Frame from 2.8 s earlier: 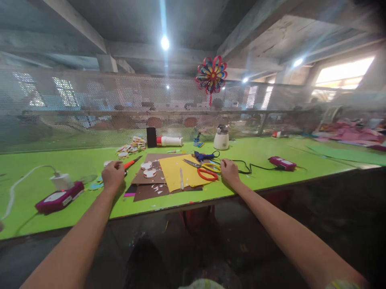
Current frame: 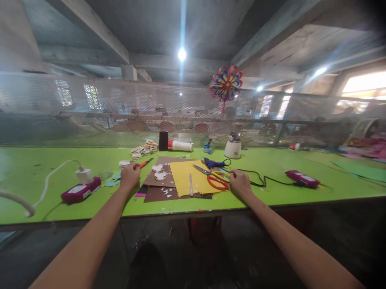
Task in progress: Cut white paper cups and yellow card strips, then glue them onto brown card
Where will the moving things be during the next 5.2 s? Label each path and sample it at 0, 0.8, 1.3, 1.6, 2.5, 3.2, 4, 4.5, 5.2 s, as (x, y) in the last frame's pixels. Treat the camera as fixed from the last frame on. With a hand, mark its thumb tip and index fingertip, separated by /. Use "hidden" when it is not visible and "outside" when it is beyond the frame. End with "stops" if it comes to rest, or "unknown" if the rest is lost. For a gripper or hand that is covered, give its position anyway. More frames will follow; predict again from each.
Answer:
red and yellow handled scissors: (210, 175) (210, 175) (210, 175) (210, 175) (210, 175) (210, 175) (211, 174) (210, 174) (232, 169)
translucent glue stick: (191, 185) (191, 185) (191, 185) (191, 185) (191, 185) (191, 185) (191, 185) (191, 176) (192, 177)
right hand: (228, 173)/(229, 170) (228, 173)/(230, 169) (227, 174)/(229, 170) (227, 174)/(229, 171) (220, 177)/(220, 172) (211, 195)/(210, 190) (215, 180)/(214, 175) (216, 180)/(214, 176) (233, 176)/(230, 174)

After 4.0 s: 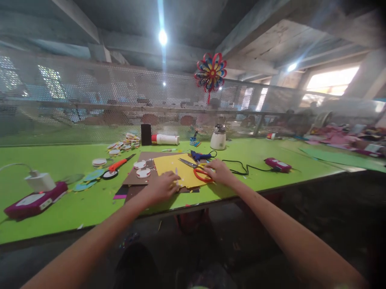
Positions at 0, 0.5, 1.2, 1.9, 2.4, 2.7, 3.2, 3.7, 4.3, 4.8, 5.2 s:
red and yellow handled scissors: (197, 168) (197, 168) (218, 161) (226, 166) (226, 168) (226, 172) (235, 186) (226, 201) (220, 199) (225, 200) (217, 184)
yellow card sheet: (177, 169) (177, 169) (177, 169) (177, 169) (177, 169) (180, 170) (190, 157) (175, 163) (183, 167) (176, 172) (174, 173)
translucent glue stick: (177, 173) (177, 172) (178, 172) (171, 172) (159, 167) (150, 165) stops
left hand: (177, 185)/(179, 181) (181, 186)/(180, 189) (185, 187)/(184, 188) (172, 171)/(172, 171) unknown
right hand: (202, 173)/(201, 168) (202, 173)/(201, 169) (219, 168)/(217, 166) (225, 171)/(228, 176) (226, 177)/(226, 171) (227, 184)/(226, 180) (239, 201)/(244, 206) (229, 219)/(231, 218) (226, 220)/(227, 218) (230, 217)/(231, 216) (220, 197)/(215, 188)

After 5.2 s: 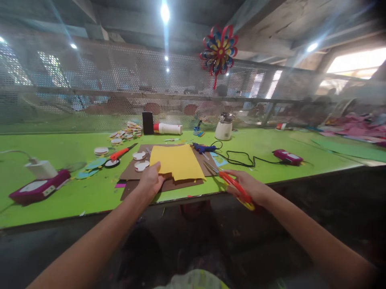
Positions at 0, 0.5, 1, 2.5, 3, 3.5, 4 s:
red and yellow handled scissors: (221, 175) (216, 176) (217, 177) (238, 178) (224, 198) (226, 209) (223, 231)
yellow card sheet: (176, 162) (175, 164) (173, 164) hidden (192, 163) (190, 161) (187, 167)
right hand: (224, 188)/(219, 179) (220, 185)/(219, 177) (220, 186)/(220, 180) (243, 195)/(234, 178) (233, 221)/(218, 198) (237, 238)/(223, 220) (230, 235)/(221, 238)

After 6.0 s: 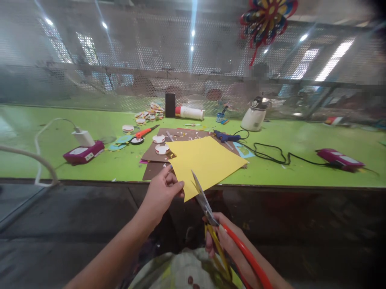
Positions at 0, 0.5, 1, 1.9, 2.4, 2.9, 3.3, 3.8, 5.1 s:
red and yellow handled scissors: (214, 223) (213, 223) (215, 223) (214, 215) (213, 212) (211, 206) (210, 205) (208, 202) (245, 181)
yellow card sheet: (204, 161) (204, 163) (204, 163) (204, 164) (205, 166) (206, 166) (205, 165) (206, 165) (213, 150)
yellow card strip: hidden hidden hidden hidden hidden hidden hidden (184, 194) (190, 167)
left hand: (186, 183)/(184, 169) (187, 183)/(185, 171) (187, 183)/(184, 169) (187, 186)/(186, 175) (189, 191)/(188, 180) (189, 193)/(188, 180) (188, 194)/(187, 182) (188, 195)/(187, 185) (198, 166)/(195, 164)
right hand: (213, 222)/(204, 222) (213, 221)/(205, 223) (216, 223)/(208, 230) (214, 212)/(207, 222) (214, 212)/(209, 224) (212, 202)/(202, 214) (209, 201)/(209, 223) (207, 197)/(216, 224) (243, 185)/(234, 177)

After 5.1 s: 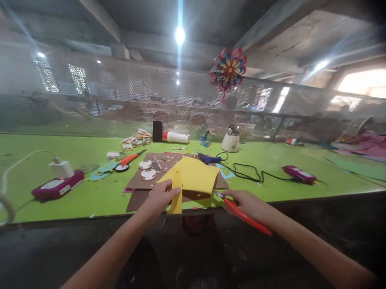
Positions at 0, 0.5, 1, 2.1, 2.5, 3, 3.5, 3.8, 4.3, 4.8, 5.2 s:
red and yellow handled scissors: (228, 202) (246, 213) (248, 213) (207, 184) stops
yellow card sheet: (196, 174) (192, 166) (180, 163) stops
yellow card strip: (176, 193) (171, 158) (163, 155) (180, 166) (184, 165) (182, 162) (182, 159) (183, 159) (183, 162) (186, 162) (183, 167)
left hand: (183, 191)/(181, 189) (175, 150)/(173, 149) (168, 151)/(167, 152) (186, 167)/(183, 168) (184, 172)/(185, 173) (180, 166)/(179, 165) (181, 162)/(178, 159) (183, 161)/(178, 161) (181, 165)/(179, 164) (177, 164)/(179, 162) (181, 160)/(182, 171)
right hand: (226, 207)/(218, 199) (243, 222)/(238, 221) (244, 219)/(237, 215) (199, 167)/(199, 167) (187, 163)/(187, 166) (188, 157)/(188, 160) (190, 160)/(190, 159) (189, 161)/(190, 160) (189, 163)/(190, 162) (192, 162)/(192, 160) (191, 167)/(190, 164)

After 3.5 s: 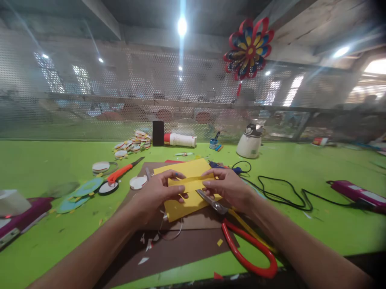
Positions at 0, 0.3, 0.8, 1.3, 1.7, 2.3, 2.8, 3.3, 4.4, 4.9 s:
yellow card strip: (190, 181) (192, 182) (192, 186) (197, 189) (192, 196) (196, 197) (194, 187) (206, 186) (202, 185) (208, 187)
left hand: (189, 188)/(183, 180) (192, 187)/(184, 182) (190, 192)/(185, 188) (183, 193)/(186, 189) (189, 186)/(191, 203) (195, 199)/(184, 217) (193, 190)/(187, 206) (203, 195)/(196, 215) (199, 192)/(189, 209) (206, 197)/(200, 209)
right hand: (203, 184)/(202, 179) (202, 187)/(202, 183) (202, 189)/(203, 185) (207, 189)/(207, 185) (205, 196)/(203, 192) (205, 199)/(204, 195) (212, 189)/(201, 169) (199, 187)/(200, 167) (214, 165)/(212, 166) (200, 189)/(203, 191)

